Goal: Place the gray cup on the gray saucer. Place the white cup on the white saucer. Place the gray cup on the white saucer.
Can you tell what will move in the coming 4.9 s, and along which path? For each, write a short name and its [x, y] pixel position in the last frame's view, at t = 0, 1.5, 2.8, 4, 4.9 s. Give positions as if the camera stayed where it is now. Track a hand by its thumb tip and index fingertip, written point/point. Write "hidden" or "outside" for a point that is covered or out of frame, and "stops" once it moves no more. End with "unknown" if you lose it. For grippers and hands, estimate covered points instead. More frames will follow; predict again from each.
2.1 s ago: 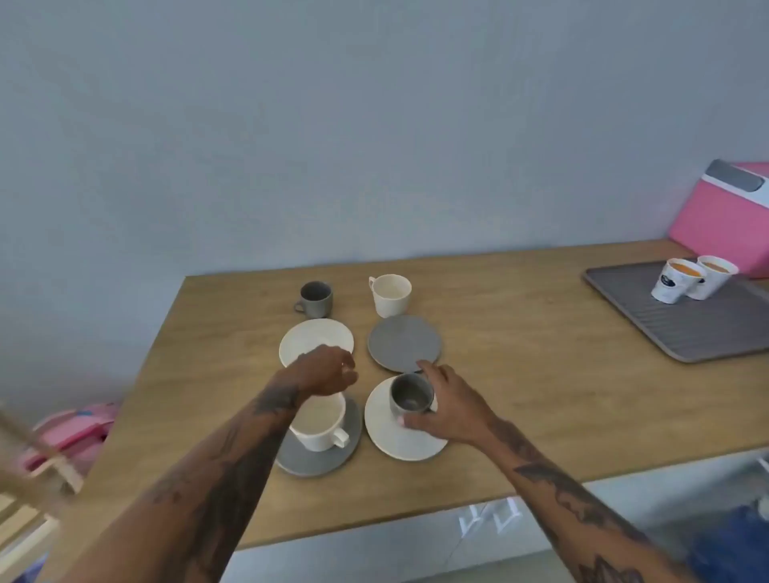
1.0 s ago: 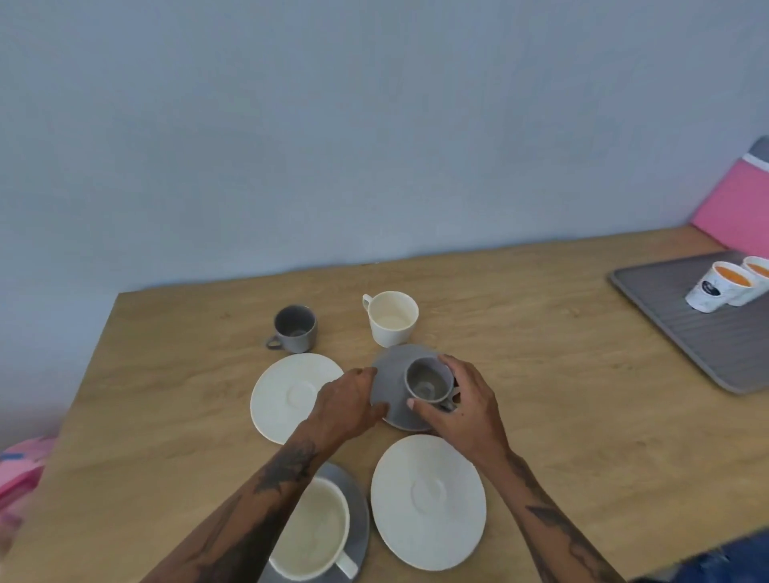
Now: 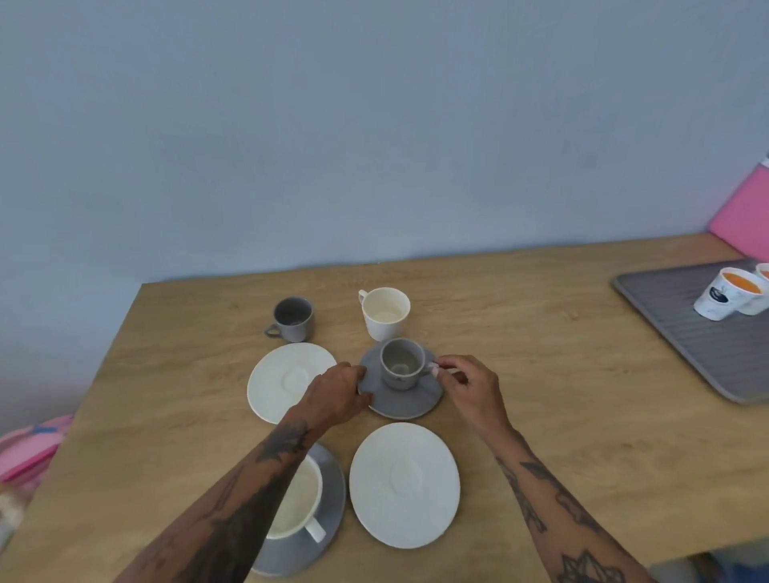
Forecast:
white cup: [297, 500] [297, 500] [285, 405] [287, 365] [287, 365]
left hand: [377, 391]/[365, 372] [356, 396]/[350, 369] [246, 394]/[263, 391] [238, 347]/[245, 349] [264, 322]/[271, 313]
right hand: [436, 371]/[436, 364] [427, 380]/[430, 354] [293, 427]/[306, 385] [312, 321]/[323, 301] [285, 327]/[293, 295]

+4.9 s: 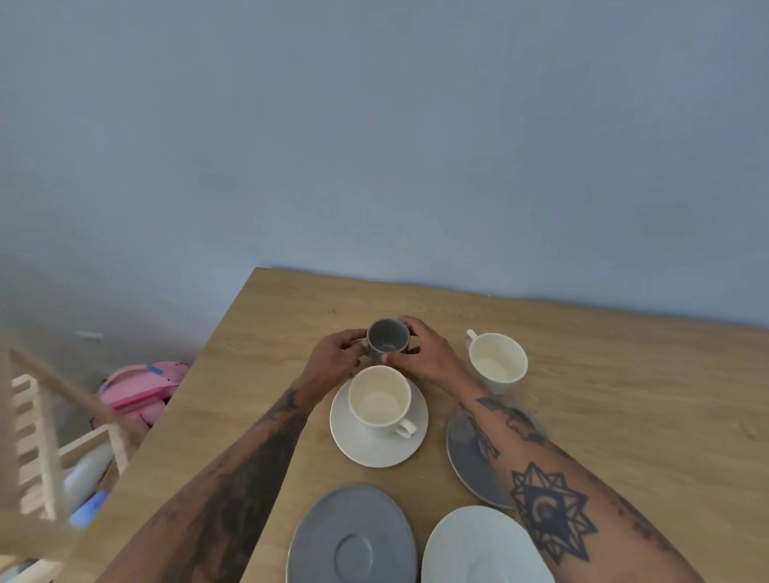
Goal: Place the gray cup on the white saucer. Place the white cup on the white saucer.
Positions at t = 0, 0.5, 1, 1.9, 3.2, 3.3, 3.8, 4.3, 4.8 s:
gray cup: [388, 340] [389, 341] [398, 322] [359, 533] [351, 530] stops
white cup: [497, 362] [497, 362] [497, 362] [497, 362] [497, 362] [497, 362] [493, 358] [496, 351] [492, 453]
left hand: [362, 343]/[370, 334] [365, 345]/[373, 334] [367, 324]/[378, 315] [302, 547]/[325, 532] [458, 351]/[465, 345] [466, 346]/[470, 340] [468, 341]/[476, 339] [467, 332]/[479, 327] [458, 412]/[479, 407]
right hand: [383, 355]/[396, 319] [386, 358]/[398, 322] [391, 345]/[404, 304] outside/[360, 528] [533, 379]/[547, 342] [533, 373]/[545, 337] [511, 383]/[511, 341] [513, 384]/[518, 330] [507, 506]/[525, 427]

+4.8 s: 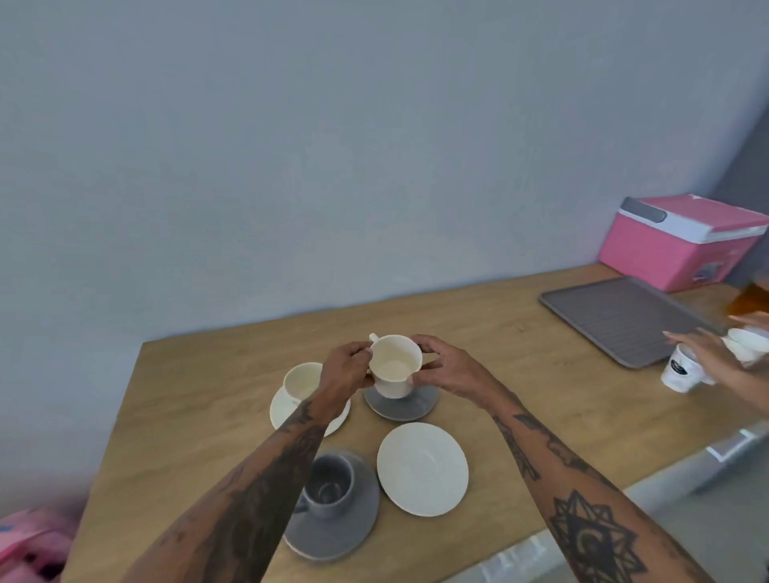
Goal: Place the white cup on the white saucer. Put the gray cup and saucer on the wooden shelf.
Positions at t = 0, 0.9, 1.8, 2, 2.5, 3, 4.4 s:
white cup: [394, 364] [426, 441] [420, 448] [421, 449] [423, 450] stops
left hand: [368, 353]/[379, 347] [395, 427]/[399, 419] [388, 442]/[391, 437] [389, 446]/[392, 438] [389, 437]/[391, 435] [298, 440]/[304, 432] [302, 488]/[308, 466]
right hand: [411, 384]/[406, 342] [452, 460]/[436, 415] [447, 468]/[431, 424] [448, 467]/[431, 425] [444, 455]/[434, 403] [384, 431]/[382, 393] [348, 498]/[349, 476]

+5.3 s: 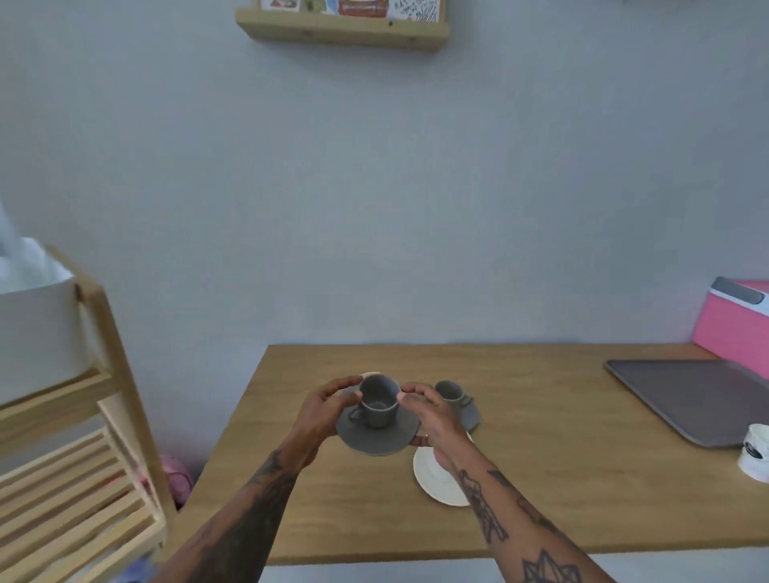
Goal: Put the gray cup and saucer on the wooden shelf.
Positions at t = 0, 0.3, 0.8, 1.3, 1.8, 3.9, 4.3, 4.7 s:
gray cup: [379, 399] [362, 404] [154, 556] outside outside outside stops
gray saucer: [377, 424] [368, 435] outside outside outside outside stops
left hand: [358, 396]/[365, 380] [340, 403]/[343, 385] [124, 563]/[121, 533] outside outside outside [241, 461]/[251, 466] [397, 420]/[400, 425]
right hand: [397, 396]/[397, 393] [382, 392]/[381, 389] [185, 508]/[184, 501] outside outside [21, 521]/[39, 503] [384, 415]/[380, 417] [486, 421]/[482, 421]

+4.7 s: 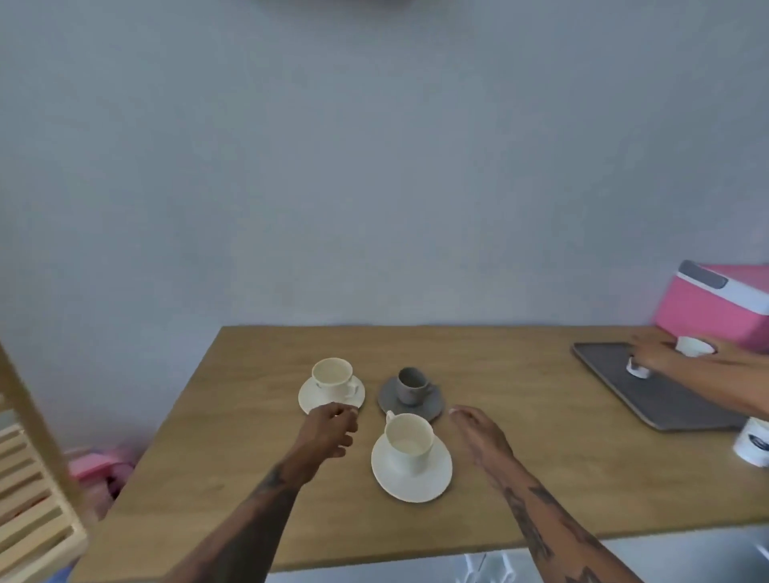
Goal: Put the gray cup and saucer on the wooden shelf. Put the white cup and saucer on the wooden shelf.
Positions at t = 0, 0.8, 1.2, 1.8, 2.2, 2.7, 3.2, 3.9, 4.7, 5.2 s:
gray cup: [411, 386] [411, 379] [411, 370] [361, 346] [124, 463] outside outside outside stops
gray saucer: [410, 399] [410, 402] [411, 393] [365, 372] [144, 491] outside outside outside outside outside
left hand: [355, 412]/[359, 417] [398, 365]/[402, 362] [401, 356]/[400, 355] [345, 336]/[347, 333] [71, 463]/[80, 448] outside outside outside [16, 534]/[32, 535] [345, 432]/[344, 434]
right hand: [451, 412]/[447, 412] [424, 368]/[423, 365] [424, 358]/[423, 354] [375, 336]/[375, 330] [145, 437]/[145, 428] outside outside outside [156, 476]/[163, 462] [432, 431]/[431, 425]

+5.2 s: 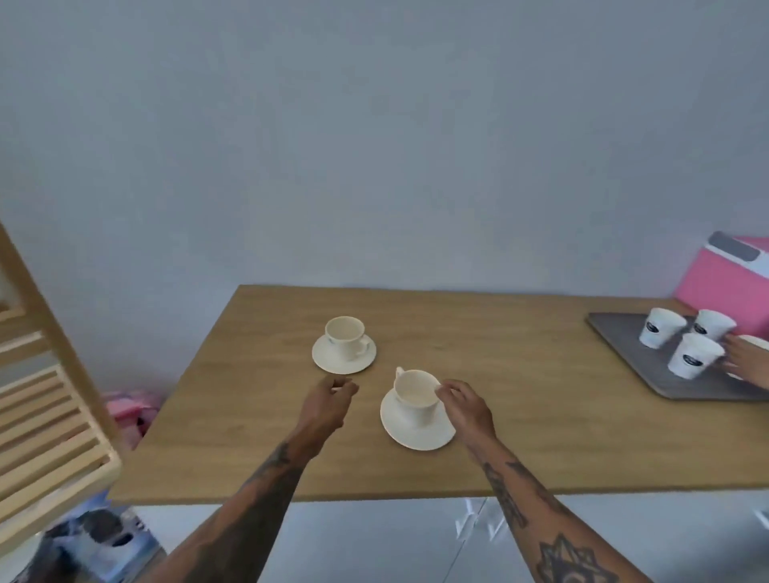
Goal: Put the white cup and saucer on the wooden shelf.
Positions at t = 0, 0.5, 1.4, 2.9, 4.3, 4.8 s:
white cup: [416, 396] [415, 391] [266, 378] outside stops
large white saucer: [419, 416] [419, 419] [274, 409] [7, 430] stops
left hand: [355, 385]/[354, 388] [402, 383]/[402, 377] [240, 389]/[229, 377] outside [116, 384]/[142, 407] [314, 319]/[308, 329]
right hand: [439, 388]/[438, 383] [438, 395]/[436, 390] [309, 359]/[302, 359] [5, 393]/[4, 397] [307, 344]/[314, 345] [400, 323]/[401, 327]

